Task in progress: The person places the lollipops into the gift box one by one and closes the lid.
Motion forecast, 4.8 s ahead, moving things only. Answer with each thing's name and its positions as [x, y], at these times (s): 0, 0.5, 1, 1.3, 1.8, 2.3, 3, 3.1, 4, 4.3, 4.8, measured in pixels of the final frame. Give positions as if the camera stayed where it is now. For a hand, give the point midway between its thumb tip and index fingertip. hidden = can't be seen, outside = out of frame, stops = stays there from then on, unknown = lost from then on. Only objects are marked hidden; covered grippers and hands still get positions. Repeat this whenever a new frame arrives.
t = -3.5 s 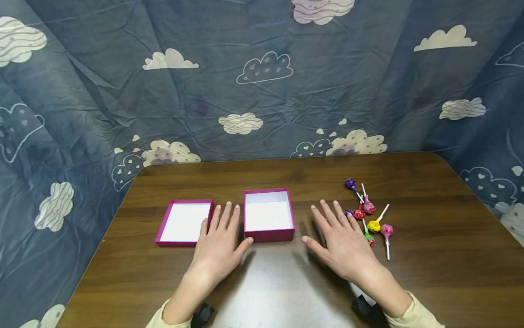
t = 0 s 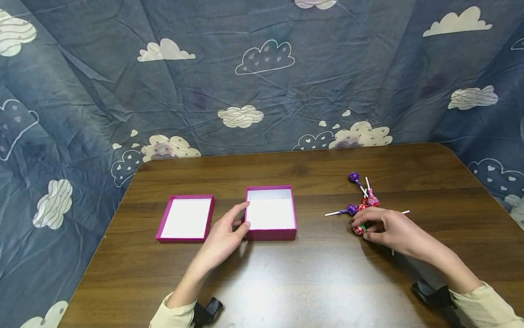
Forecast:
green lollipop: [360, 230] [354, 229] [346, 226] [339, 222] [325, 222] [311, 216] [288, 202] [284, 202] [264, 201] [260, 200] [257, 202]
right hand: [363, 231] [357, 230] [349, 226] [342, 222] [329, 223] [316, 216] [295, 201] [290, 202] [270, 202] [267, 201] [264, 203]

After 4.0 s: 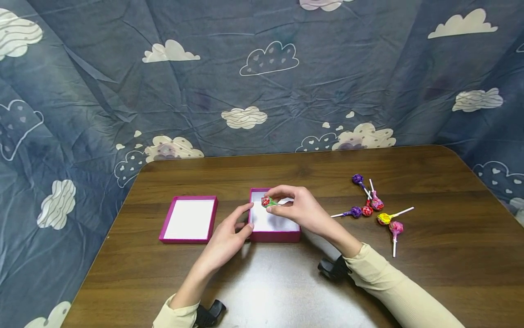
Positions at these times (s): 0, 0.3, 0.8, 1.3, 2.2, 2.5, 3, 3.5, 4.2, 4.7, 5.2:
green lollipop: [268, 202] [264, 202] [261, 203] stops
right hand: [273, 203] [270, 203] [267, 204] [266, 206] [270, 202] [269, 198] [271, 205] [286, 208] [330, 213] [368, 214] [398, 216]

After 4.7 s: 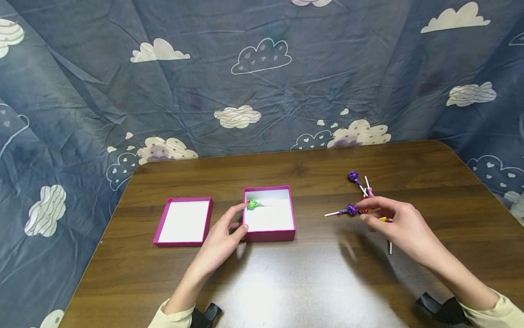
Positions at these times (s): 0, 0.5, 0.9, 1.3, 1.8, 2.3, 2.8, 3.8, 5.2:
pink lollipop: [392, 225] [392, 225] [393, 225] [392, 224] [389, 224] [388, 227] [378, 229] [326, 215] [261, 202]
right hand: [363, 212] [394, 213] [401, 224] [395, 225] [395, 224] [389, 226] [379, 229] [330, 215] [267, 201]

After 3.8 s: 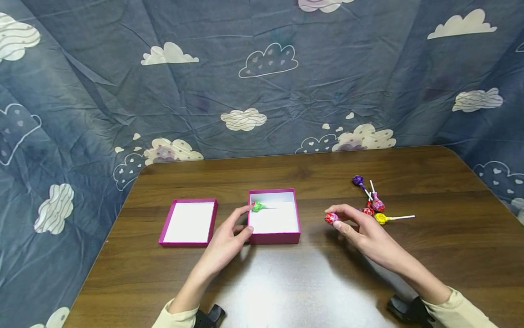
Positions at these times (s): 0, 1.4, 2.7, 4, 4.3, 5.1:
pink lollipop: [332, 218] [267, 203] [256, 211] stops
right hand: [336, 217] [272, 203] [263, 212] [267, 209] [268, 207] [296, 196]

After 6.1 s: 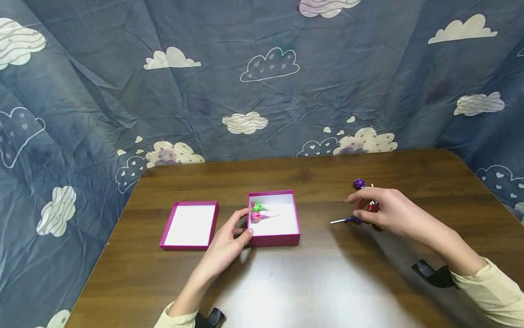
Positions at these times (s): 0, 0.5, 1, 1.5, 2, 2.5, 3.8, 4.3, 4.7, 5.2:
yellow lollipop: [381, 222] [381, 222] [383, 224] [379, 225] [379, 229] [367, 227] [326, 209] [307, 211] [294, 206] [273, 203]
right hand: [356, 208] [384, 219] [390, 221] [383, 226] [383, 229] [371, 227] [331, 210] [313, 212] [300, 207] [279, 202]

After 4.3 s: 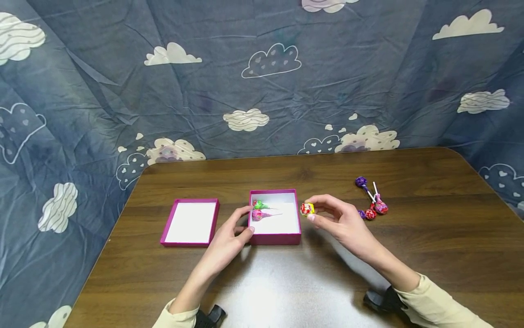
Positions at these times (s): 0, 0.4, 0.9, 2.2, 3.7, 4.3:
yellow lollipop: [308, 210] [295, 204] [274, 202] [256, 219] [257, 226] [258, 227]
right hand: [315, 210] [301, 205] [280, 201] [264, 221] [266, 221] [277, 210]

